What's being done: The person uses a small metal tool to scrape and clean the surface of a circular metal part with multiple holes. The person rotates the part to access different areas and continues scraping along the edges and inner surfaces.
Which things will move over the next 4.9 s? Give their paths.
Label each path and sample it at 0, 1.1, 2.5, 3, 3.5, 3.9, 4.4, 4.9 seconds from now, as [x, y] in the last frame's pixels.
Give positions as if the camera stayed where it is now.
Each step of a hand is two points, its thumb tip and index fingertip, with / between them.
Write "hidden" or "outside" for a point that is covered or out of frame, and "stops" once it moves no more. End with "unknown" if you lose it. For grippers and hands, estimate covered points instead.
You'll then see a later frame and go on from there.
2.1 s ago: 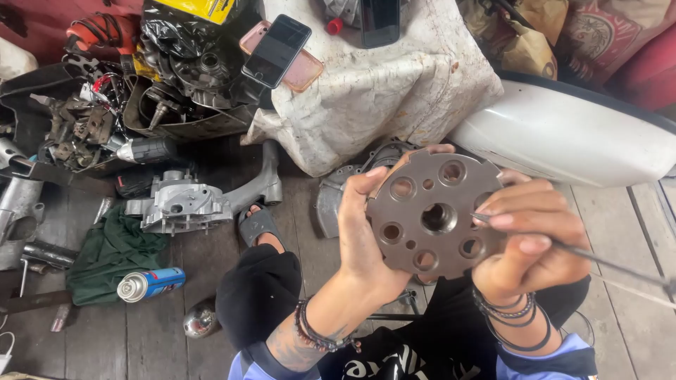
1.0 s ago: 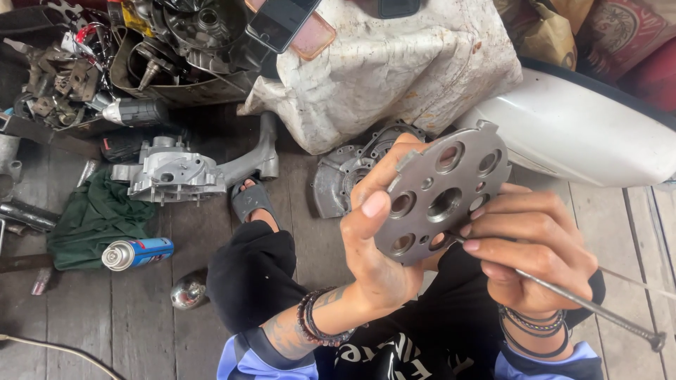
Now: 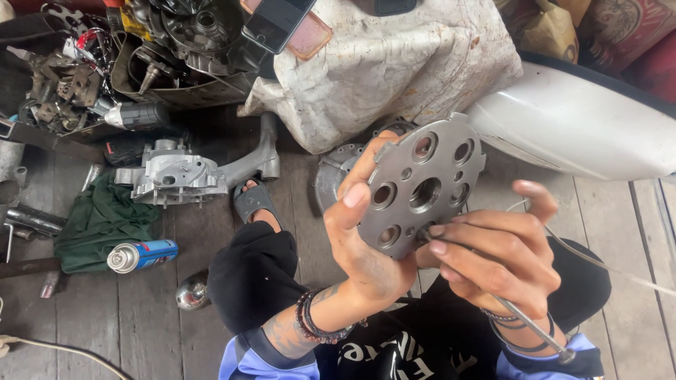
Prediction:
round metal plate with holes: [421, 189] [426, 196] [442, 210] [440, 208] [438, 206] [438, 203] [447, 209] [440, 207]
long nail-like metal scraping tool: [496, 298] [553, 279] [571, 238] [569, 235] [569, 243] [569, 276] [562, 255] [557, 244]
left hand: [357, 187]/[410, 177] [352, 198]/[417, 180] [365, 191]/[431, 182] [367, 191]/[431, 183] [370, 181]/[438, 163] [402, 193]/[433, 164] [427, 236]/[448, 184] [406, 219]/[439, 187]
right hand: [453, 262]/[435, 246] [508, 262]/[470, 247] [531, 231]/[490, 215] [532, 227]/[485, 214] [527, 235]/[486, 216] [517, 239]/[498, 220] [505, 221]/[489, 208] [504, 228]/[472, 221]

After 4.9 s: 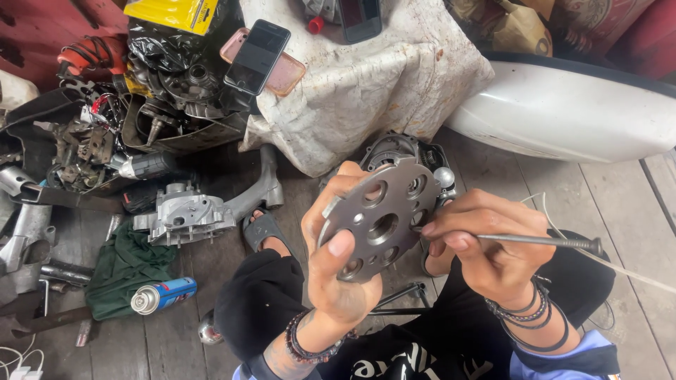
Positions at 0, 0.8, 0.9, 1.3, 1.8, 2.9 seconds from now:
round metal plate with holes: [379, 221] [384, 221] [382, 224] [393, 223] [400, 226] [399, 231]
long nail-like metal scraping tool: [507, 239] [509, 243] [510, 243] [506, 269] [560, 263] [476, 287]
left hand: [344, 236]/[382, 201] [363, 258]/[390, 190] [359, 259]/[388, 196] [365, 252]/[398, 197] [377, 267]/[407, 205] [374, 273]/[405, 208]
right hand: [455, 230]/[433, 227] [453, 230]/[440, 223] [456, 234]/[439, 227] [459, 239]/[445, 222] [525, 250]/[490, 231] [432, 236]/[437, 238]

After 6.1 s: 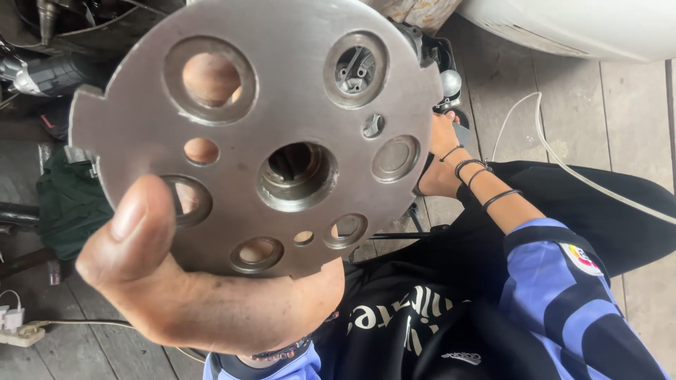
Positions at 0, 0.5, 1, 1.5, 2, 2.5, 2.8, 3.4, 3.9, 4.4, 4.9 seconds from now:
round metal plate with holes: hidden hidden [220, 181] [262, 171] [416, 157] [443, 173] [416, 165] [409, 226] [393, 212] [394, 209] [430, 106]
long nail-like metal scraping tool: hidden hidden hidden hidden outside outside [606, 219] [580, 248] [499, 246] [581, 212] outside
right hand: [426, 126]/[427, 132] [425, 131]/[426, 136] [431, 131]/[431, 135] [426, 130]/[429, 134] outside outside [567, 232]/[509, 185] [548, 245]/[499, 203] [473, 216]/[458, 198] [544, 195]/[535, 176] outside/[636, 61]

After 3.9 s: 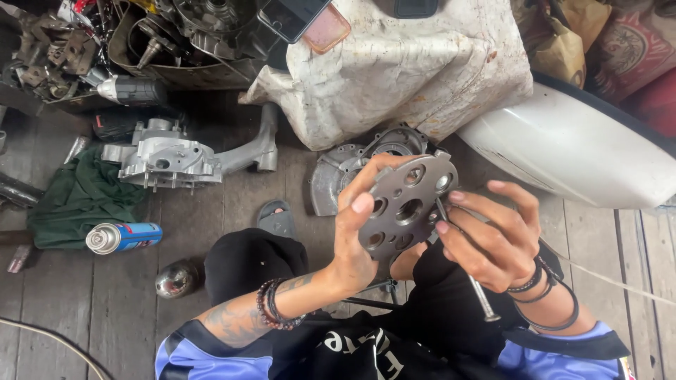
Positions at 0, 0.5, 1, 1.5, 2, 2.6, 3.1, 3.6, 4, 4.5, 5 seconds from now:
round metal plate with holes: [406, 207] [407, 205] [435, 159] [384, 180] [385, 188] [387, 183] [383, 177] [380, 181] [379, 181] [375, 182] [377, 189]
long nail-like metal scraping tool: [467, 264] [520, 246] [591, 182] [479, 212] [463, 230] [497, 209] [475, 195] [467, 201] [463, 204] [459, 209] [452, 223]
left hand: [365, 196]/[418, 172] [364, 191]/[414, 168] [369, 133]/[430, 108] [327, 180]/[380, 133] [344, 202]/[386, 137] [340, 162]/[390, 145] [339, 169]/[376, 143] [344, 179]/[383, 148] [345, 169]/[380, 150] [344, 175]/[380, 159] [344, 177]/[377, 149]
right hand: [452, 239]/[443, 227] [498, 229]/[494, 220] [584, 171]/[544, 156] [448, 195]/[429, 185] [427, 205]/[420, 195] [470, 197]/[445, 185] [443, 183]/[425, 177] [430, 183]/[418, 178] [428, 187]/[415, 180] [431, 190]/[413, 184] [421, 202]/[408, 193]

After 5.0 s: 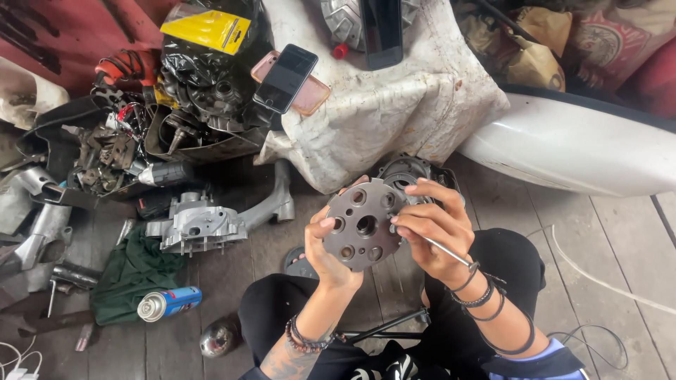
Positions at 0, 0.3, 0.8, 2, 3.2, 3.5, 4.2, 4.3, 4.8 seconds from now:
long nail-like metal scraping tool: [433, 243] [447, 234] [437, 228] [444, 225] [419, 255] [430, 254] [423, 253] [423, 257] [442, 243]
left hand: [333, 218]/[359, 190] [337, 213]/[360, 191] [334, 215]/[364, 203] [338, 228]/[368, 187] [344, 244]/[357, 188] [339, 244]/[351, 187] [343, 238]/[361, 185] [336, 235]/[361, 185] [338, 221]/[367, 198]
right hand: [401, 228]/[392, 223] [420, 231]/[398, 224] [406, 219]/[395, 218] [412, 214]/[400, 213] [388, 237]/[386, 221] [399, 239]/[393, 220] [391, 233]/[386, 223] [393, 235]/[389, 226] [417, 229]/[406, 215]

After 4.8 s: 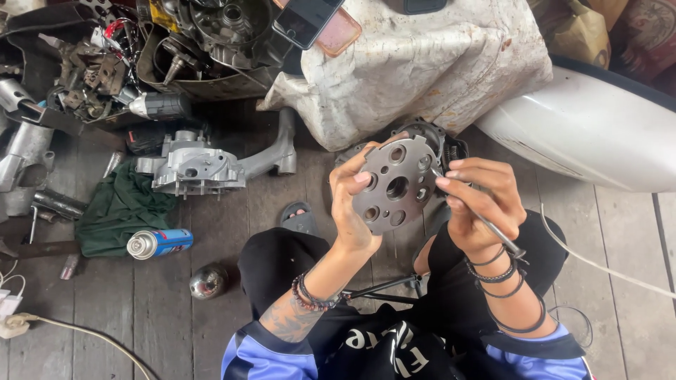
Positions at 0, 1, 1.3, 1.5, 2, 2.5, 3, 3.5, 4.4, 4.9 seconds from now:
round metal plate with holes: [394, 185] [395, 186] [400, 183] [404, 185] [410, 187] [412, 187] [412, 188] [404, 186] [409, 193] [419, 197]
long nail-like metal scraping tool: [477, 214] [493, 214] [455, 217] [455, 217] [456, 209] [452, 210] [455, 209] [449, 214] [478, 205] [485, 206]
left hand: [371, 177]/[406, 156] [366, 184]/[402, 142] [379, 188]/[406, 140] [394, 198]/[412, 144] [407, 196]/[417, 142] [406, 193]/[418, 141] [407, 195]/[418, 141] [391, 190]/[412, 142] [386, 181]/[426, 152] [401, 185]/[436, 158]
right hand: [453, 197]/[440, 180] [459, 201]/[446, 184] [424, 201]/[422, 193] [420, 196]/[418, 192] [420, 190]/[416, 195] [416, 193]/[412, 203] [418, 190]/[414, 200] [415, 196]/[412, 206] [453, 187]/[442, 183] [458, 187]/[442, 183]

